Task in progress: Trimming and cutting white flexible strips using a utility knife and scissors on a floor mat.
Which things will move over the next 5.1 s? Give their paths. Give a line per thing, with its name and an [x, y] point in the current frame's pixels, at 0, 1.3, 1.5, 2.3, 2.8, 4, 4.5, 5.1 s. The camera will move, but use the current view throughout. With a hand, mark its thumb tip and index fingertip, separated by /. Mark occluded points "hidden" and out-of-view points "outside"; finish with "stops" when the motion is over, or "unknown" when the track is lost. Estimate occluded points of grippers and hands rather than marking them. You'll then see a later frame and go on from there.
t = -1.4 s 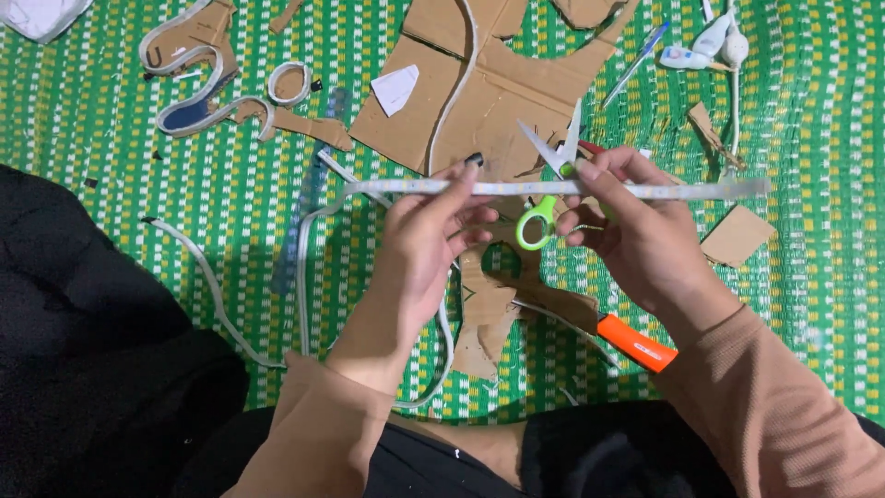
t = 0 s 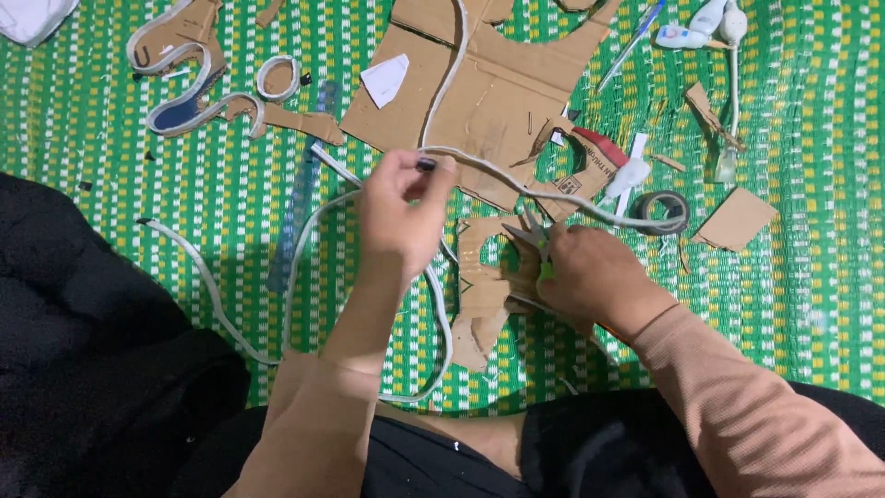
green-handled scissors: [541, 246] [593, 173] [594, 192] [540, 244] [627, 187] [518, 273] [518, 264] [522, 266]
long white LED strip: [429, 152] [440, 173] [443, 194] [443, 171] [450, 195] [466, 184] [461, 184] [461, 190]
left hand: [452, 167]/[433, 165] [421, 137]/[458, 199] [444, 160]/[438, 209] [421, 156]/[446, 180] [461, 175]/[486, 212] [455, 160]/[484, 187] [469, 163]/[490, 201] [478, 174]/[506, 181]
right hand: [544, 285]/[565, 250] [570, 169]/[577, 175] [557, 180]/[562, 186] [510, 277]/[501, 261] [572, 195]/[565, 202] [491, 291]/[497, 301] [486, 296]/[473, 276] [490, 296]/[494, 308]

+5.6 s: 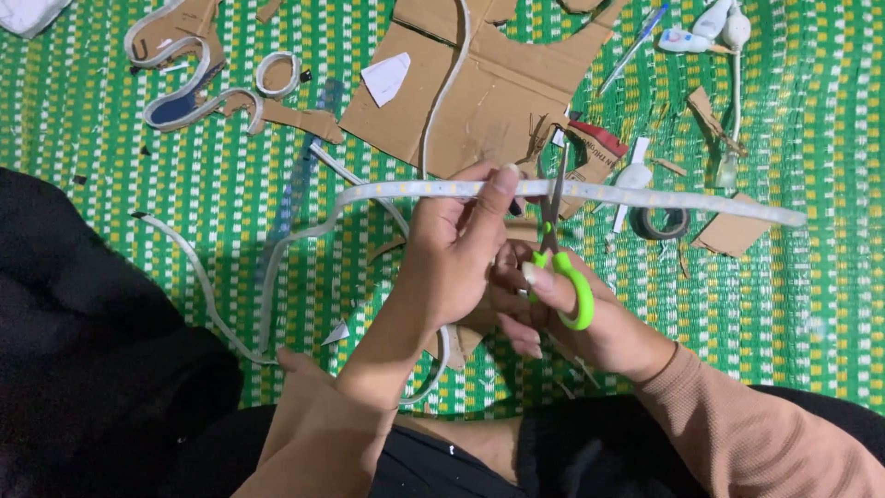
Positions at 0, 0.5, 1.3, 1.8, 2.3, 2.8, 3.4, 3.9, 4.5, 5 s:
green-handled scissors: [552, 249] [549, 252] [542, 251] [541, 258] [545, 251] [546, 244] [535, 253] [541, 248] [544, 247] [525, 260]
left hand: [512, 180]/[528, 178] [504, 173]/[518, 172] [510, 170]/[530, 184] [520, 182]/[524, 221] [526, 193]/[531, 220] [525, 197]/[533, 213] [507, 192]/[528, 199] [517, 192]/[560, 193] [515, 187]/[544, 192] [501, 190]/[512, 199]
right hand: [533, 269]/[498, 291] [539, 277]/[499, 304] [506, 280]/[516, 319] [499, 286]/[517, 331] [516, 275]/[513, 314] [537, 273]/[509, 322] [522, 283]/[513, 329] [516, 273]/[488, 313] [538, 257]/[501, 318] [495, 279]/[497, 341]

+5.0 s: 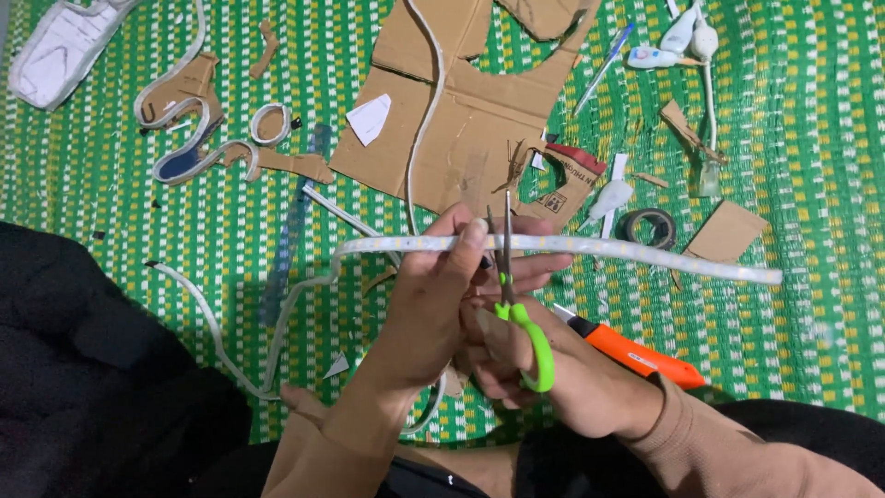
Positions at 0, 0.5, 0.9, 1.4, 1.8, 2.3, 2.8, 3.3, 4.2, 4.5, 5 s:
long white LED strip: [456, 243] [447, 244] [448, 247] [452, 252] [456, 256] [453, 259] [452, 258] [456, 262] stops
left hand: [475, 231]/[490, 238] [478, 230]/[505, 234] [488, 237]/[507, 245] [486, 238]/[510, 256] [491, 241]/[511, 259] [481, 243]/[522, 245] [475, 242]/[509, 241] [486, 255]/[510, 262] [477, 251]/[493, 256] [489, 255]/[492, 278] [487, 259]/[507, 267]
right hand: [476, 316]/[487, 377] [482, 335]/[481, 359] [488, 329]/[499, 354] [487, 342]/[499, 356] [490, 338]/[503, 360] [508, 297]/[484, 351] [477, 326]/[485, 362] [500, 322]/[488, 352] [470, 333]/[474, 368] [512, 304]/[481, 334] [512, 306]/[494, 358]

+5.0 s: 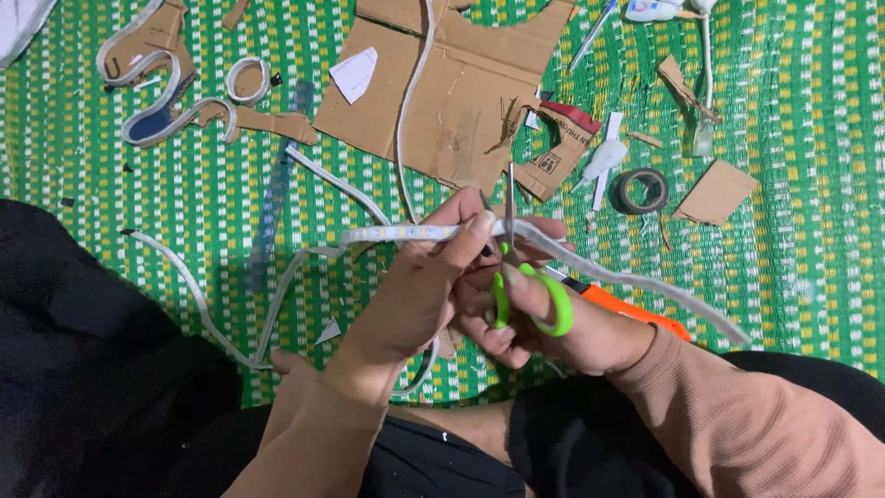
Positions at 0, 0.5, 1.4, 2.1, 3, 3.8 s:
green-handled scissors: [510, 256] [511, 255] [512, 251] [480, 271] [481, 285] [462, 255]
long white LED strip: [449, 232] [446, 232] [348, 229] [289, 210] [289, 190] [211, 35]
left hand: [482, 223]/[503, 231] [480, 222]/[503, 226] [461, 199]/[510, 206] [412, 252]/[357, 229] [277, 206]/[291, 199] [446, 237]/[420, 252]
right hand: [511, 276]/[488, 328] [508, 275]/[464, 314] [478, 235]/[487, 295] [497, 295]/[513, 256] [516, 294]/[519, 292] [515, 270]/[516, 250]

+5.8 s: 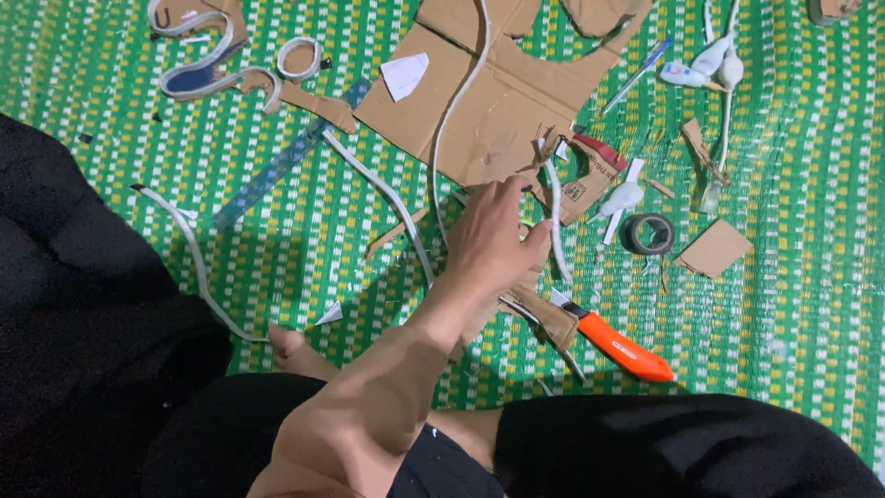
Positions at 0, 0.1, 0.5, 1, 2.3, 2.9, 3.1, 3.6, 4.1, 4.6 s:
orange utility knife: [615, 343] [615, 343] [605, 322] [611, 287] [624, 243] [617, 246] [598, 254] [591, 268] [570, 275] [593, 227]
short white LED strip piece: [556, 210] [556, 210] [547, 187] [570, 198] [684, 166] [659, 161] [629, 184] [558, 199] [571, 197] [529, 206]
left hand: [546, 224]/[525, 183] [547, 224]/[527, 182] [523, 244]/[566, 210] [575, 220]/[571, 210] [555, 206]/[556, 176] [520, 149]/[527, 148] [511, 144]/[524, 147] [498, 141]/[506, 164] [519, 145]/[514, 194] [496, 133]/[499, 184]

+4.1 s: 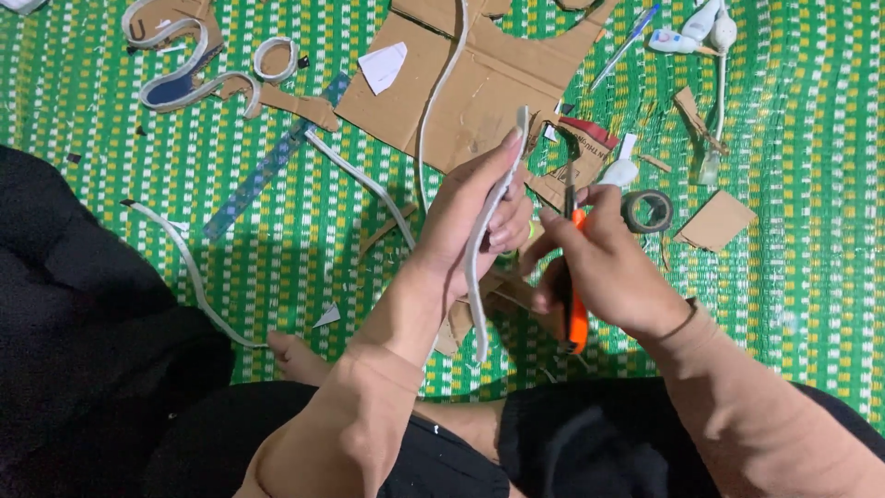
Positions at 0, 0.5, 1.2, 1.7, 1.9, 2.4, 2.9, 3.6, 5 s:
orange utility knife: [575, 270] [591, 221] [562, 275] [559, 282] [560, 282] [556, 282] [549, 289] [538, 292] [525, 284]
short white LED strip piece: [480, 232] [463, 233] [462, 270] [458, 284] [456, 283] [475, 290] [472, 294] [463, 282] [459, 285]
left hand: [508, 142]/[507, 193] [484, 131]/[492, 184] [534, 178]/[564, 198] [548, 176]/[589, 205] [548, 177]/[581, 211] [545, 169]/[571, 226] [539, 176]/[556, 228] [534, 184]/[526, 225] [532, 189]/[532, 233]
right hand: [554, 215]/[572, 210] [578, 207]/[555, 222] [559, 227]/[541, 252] [559, 233]/[540, 274] [559, 231]/[541, 275] [554, 235]/[545, 275] [545, 239]/[536, 283] [529, 242]/[520, 285] [526, 250]/[519, 294]

